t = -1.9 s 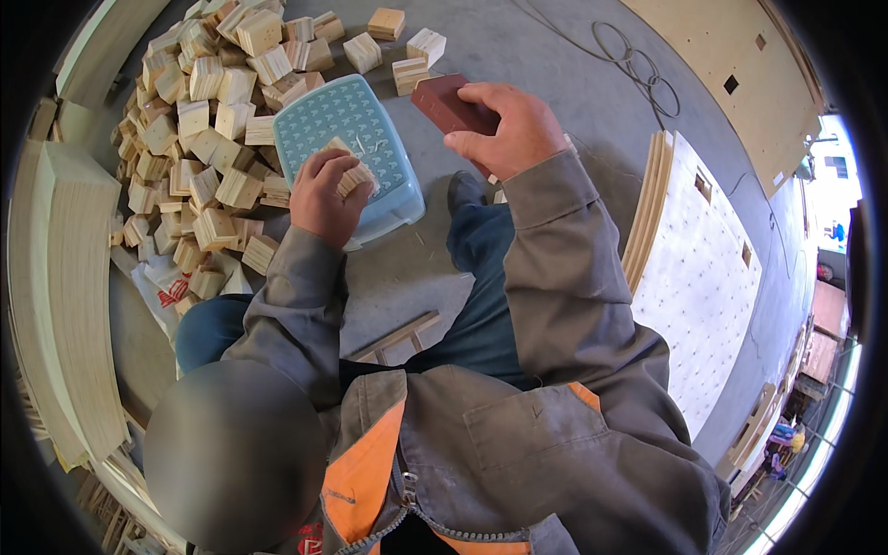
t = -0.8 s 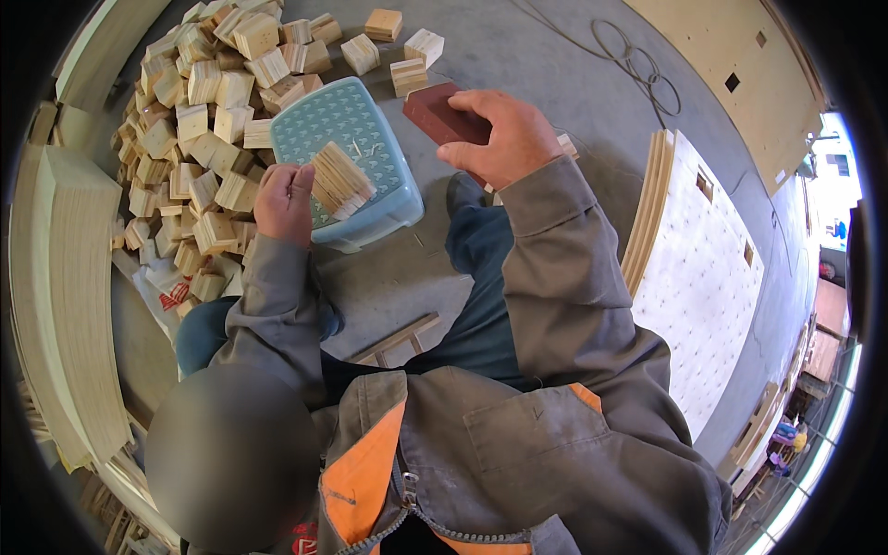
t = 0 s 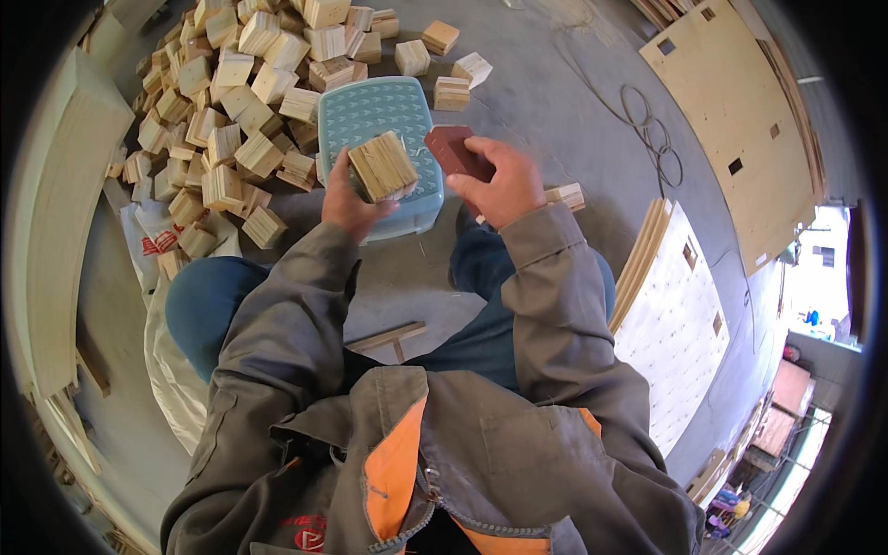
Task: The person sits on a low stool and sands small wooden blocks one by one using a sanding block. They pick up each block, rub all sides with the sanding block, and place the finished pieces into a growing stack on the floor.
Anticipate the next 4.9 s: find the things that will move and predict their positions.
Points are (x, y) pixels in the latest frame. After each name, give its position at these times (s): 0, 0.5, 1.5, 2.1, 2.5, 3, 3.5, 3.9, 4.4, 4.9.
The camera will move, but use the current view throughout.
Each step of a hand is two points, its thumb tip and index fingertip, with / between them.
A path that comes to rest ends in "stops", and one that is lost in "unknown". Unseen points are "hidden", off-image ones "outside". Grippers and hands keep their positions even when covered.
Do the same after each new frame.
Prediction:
red-brown sanding block: (457, 155) (490, 130) (432, 171) (433, 167) (439, 168) (449, 175) (440, 160) (445, 164) (462, 195) (415, 162)
layered wooden block: (382, 166) (385, 168) (394, 177) (402, 174) (404, 175) (408, 175) (408, 174) (409, 174) (411, 172) (402, 176)
left hand: (393, 203)/(348, 152) (379, 176)/(377, 149) (404, 211)/(371, 163) (405, 206)/(377, 160) (404, 204)/(376, 158) (405, 204)/(379, 158) (407, 203)/(378, 155) (408, 203)/(380, 156) (410, 202)/(380, 155) (416, 201)/(380, 154)
right hand: (454, 180)/(472, 144) (481, 149)/(504, 118) (427, 187)/(443, 155) (427, 176)/(438, 146) (436, 172)/(443, 146) (444, 177)/(447, 155) (437, 163)/(442, 142) (441, 164)/(445, 145) (451, 220)/(467, 176) (408, 195)/(408, 154)

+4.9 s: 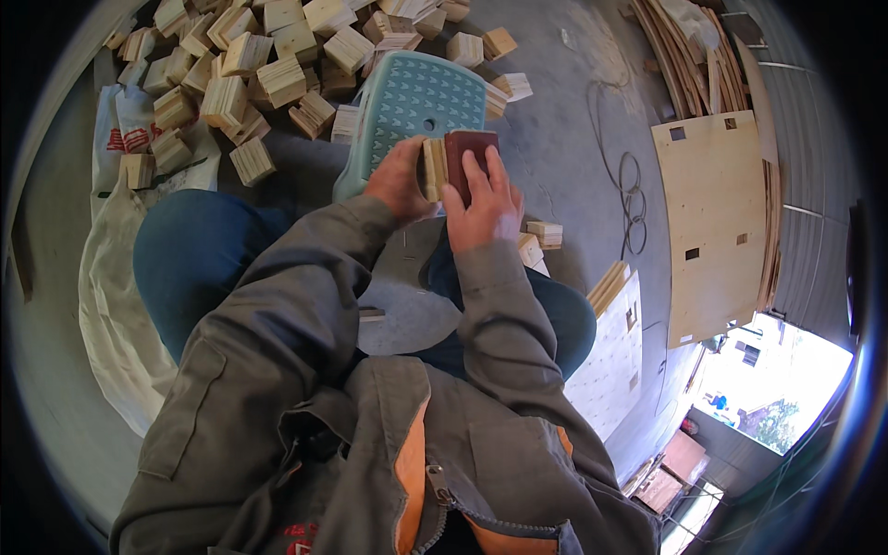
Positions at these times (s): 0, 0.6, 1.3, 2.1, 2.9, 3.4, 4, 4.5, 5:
red-brown sanding block: (470, 166) (476, 211) (475, 216) (475, 212) (473, 192) (478, 191) (516, 193) (453, 171) (403, 155)
layered wooden block: (440, 169) (453, 168) (453, 167) (453, 165) (449, 164) (450, 165) (437, 151) (334, 80) (302, 45)
left hand: (442, 199)/(428, 139) (441, 201)/(430, 140) (440, 197)/(431, 140) (441, 196)/(431, 140) (442, 196)/(433, 139) (442, 193)/(432, 138) (436, 188)/(411, 125) (336, 85)/(332, 82) (295, 46)/(299, 41)
right hand: (449, 194)/(467, 156) (452, 239)/(468, 201) (451, 247)/(468, 210) (452, 239)/(469, 202) (451, 224)/(468, 185) (458, 223)/(477, 184) (499, 199)/(528, 188) (425, 191)/(460, 159) (376, 194)/(409, 150)

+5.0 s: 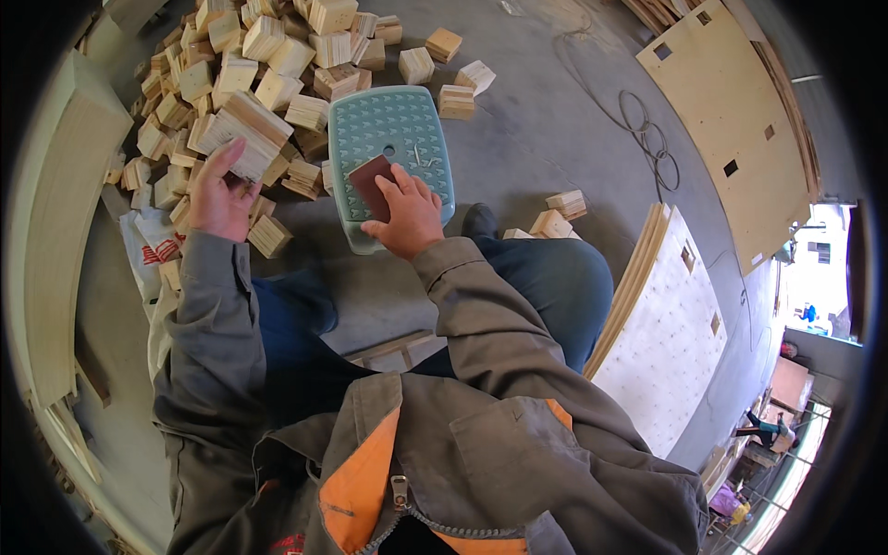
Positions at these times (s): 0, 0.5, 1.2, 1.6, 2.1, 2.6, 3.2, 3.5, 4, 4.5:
red-brown sanding block: (376, 186) (386, 195) (393, 202) stops
layered wooden block: (247, 136) (290, 131) (400, 152) (444, 133) (641, 203) (559, 311) (563, 272) stops
left hand: (235, 143)/(241, 135) (284, 140)/(286, 124) (387, 165)/(393, 136) (380, 141)/(385, 121) (359, 142)/(364, 127) (333, 163)/(337, 149) (357, 178)/(352, 162) (367, 186)/(363, 165) (368, 204)/(363, 178) (373, 208)/(371, 181)
right hand: (370, 227)/(384, 178) (387, 190)/(412, 160) (406, 199)/(429, 137) (456, 162)/(479, 126) (633, 217)/(639, 222) (542, 316)/(551, 328) (535, 289)/(567, 297) (516, 287)/(541, 287) (500, 254)/(529, 236) (537, 253)/(559, 244)

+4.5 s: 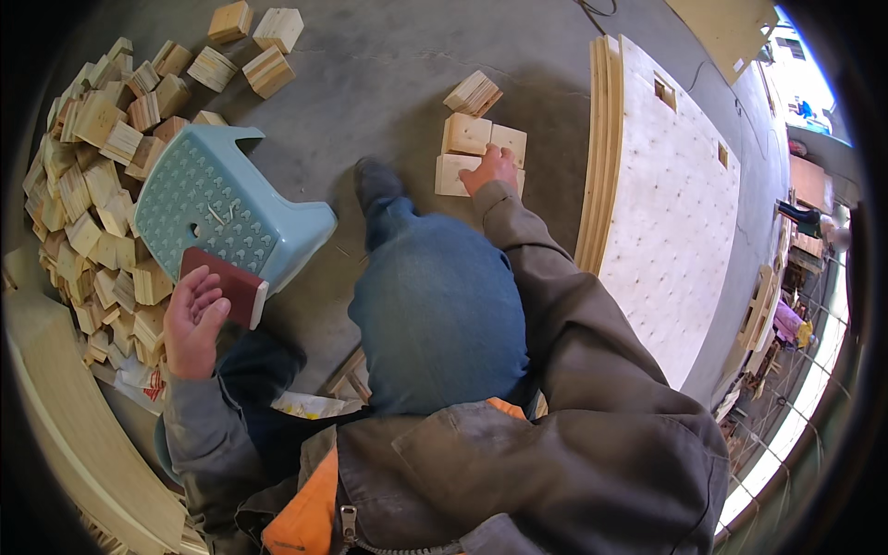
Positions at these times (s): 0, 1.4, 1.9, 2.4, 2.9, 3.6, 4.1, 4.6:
layered wooden block: (455, 175) (460, 181) (460, 181) (460, 181) (473, 170) (455, 169) stops
layered wooden block: (473, 94) (506, 105) (501, 104) (507, 110) stops
right hand: (461, 174)/(486, 147) (501, 120)/(527, 113) (490, 112)/(524, 99) (474, 138)/(493, 109) (443, 188)/(443, 176) (496, 224)/(502, 229) (495, 201)/(492, 204) (491, 194)/(483, 196)

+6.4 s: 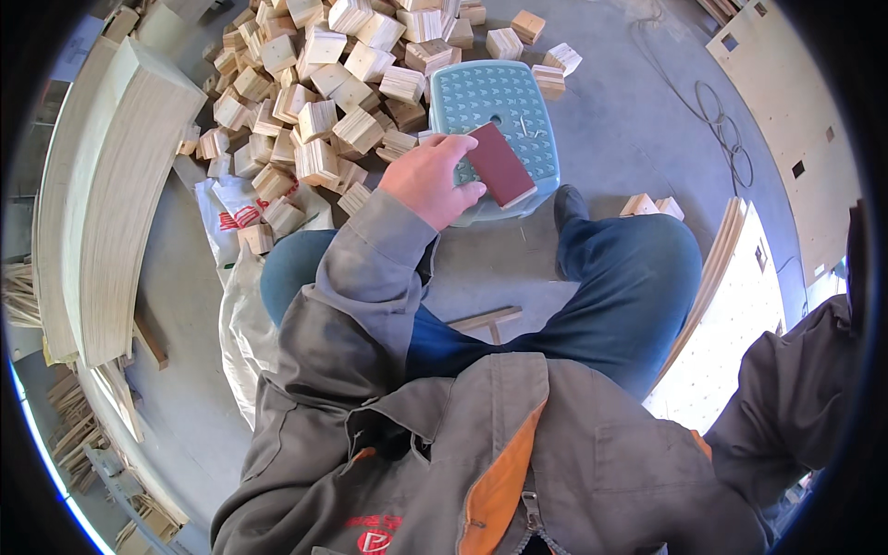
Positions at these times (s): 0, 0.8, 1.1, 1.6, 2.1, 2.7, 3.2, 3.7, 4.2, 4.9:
red-brown sanding block: (498, 165) (498, 165) (498, 165) (498, 165) (498, 165) (498, 165) (484, 155) (520, 142) (519, 139) (556, 144)
layered wooden block: (358, 130) (358, 130) (358, 130) (358, 130) (358, 130) (358, 130) (358, 130) (358, 130) (362, 133) (446, 131)
left hand: (477, 189)/(470, 146) (491, 182)/(482, 139) (487, 180)/(480, 137) (470, 158)/(454, 120) (460, 163)/(450, 121) (455, 158)/(441, 118) (393, 118)/(365, 98) (367, 142)/(336, 117) (359, 148)/(337, 130) (449, 139)/(399, 126)
right hand: (831, 231)/(808, 155) (815, 113)/(787, 64) (536, 179)/(553, 112) (504, 172)/(519, 128) (519, 120)/(535, 107) (503, 122)/(521, 102) (482, 183)/(496, 129) (508, 166)/(525, 121) (508, 167)/(525, 122) (533, 160)/(569, 124)

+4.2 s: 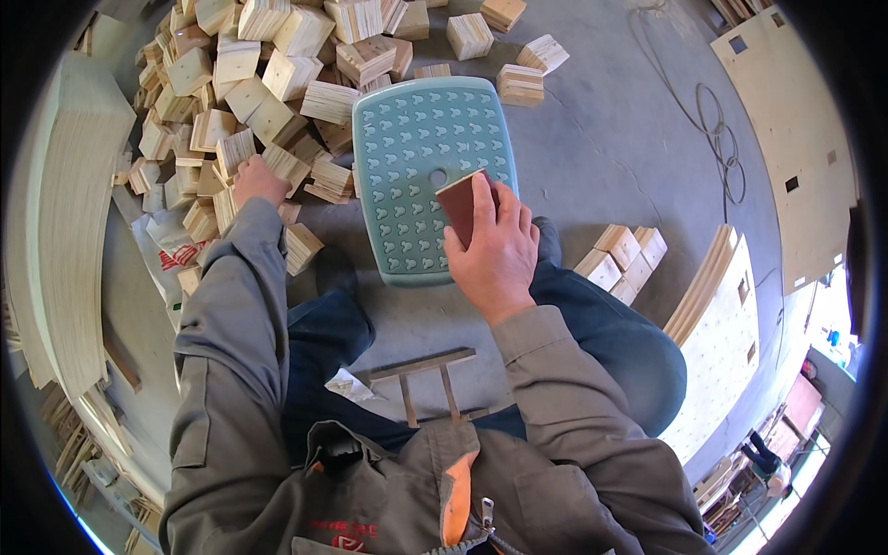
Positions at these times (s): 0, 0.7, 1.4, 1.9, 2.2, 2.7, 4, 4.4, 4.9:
red-brown sanding block: (468, 208) (520, 243) (516, 253) (475, 252) (470, 253) (456, 277) (420, 143) (461, 286) (462, 154)
layered wooden block: (284, 168) (364, 195) (434, 195) (447, 198) (452, 199) (458, 197) (451, 209) (461, 196) (456, 209)
left hand: (284, 184)/(259, 163) (371, 214)/(310, 189) (425, 254)/(369, 171) (457, 245)/(404, 165) (463, 242)/(404, 171) (467, 237)/(411, 179) (468, 244)/(413, 180) (465, 233)/(414, 179) (468, 243)/(413, 181)
right hand: (454, 232)/(480, 175) (484, 244)/(540, 188) (483, 235)/(532, 191) (454, 260)/(501, 208) (471, 272)/(489, 204) (461, 297)/(471, 244) (431, 171)/(431, 114) (466, 303)/(463, 257) (466, 180)/(471, 123)

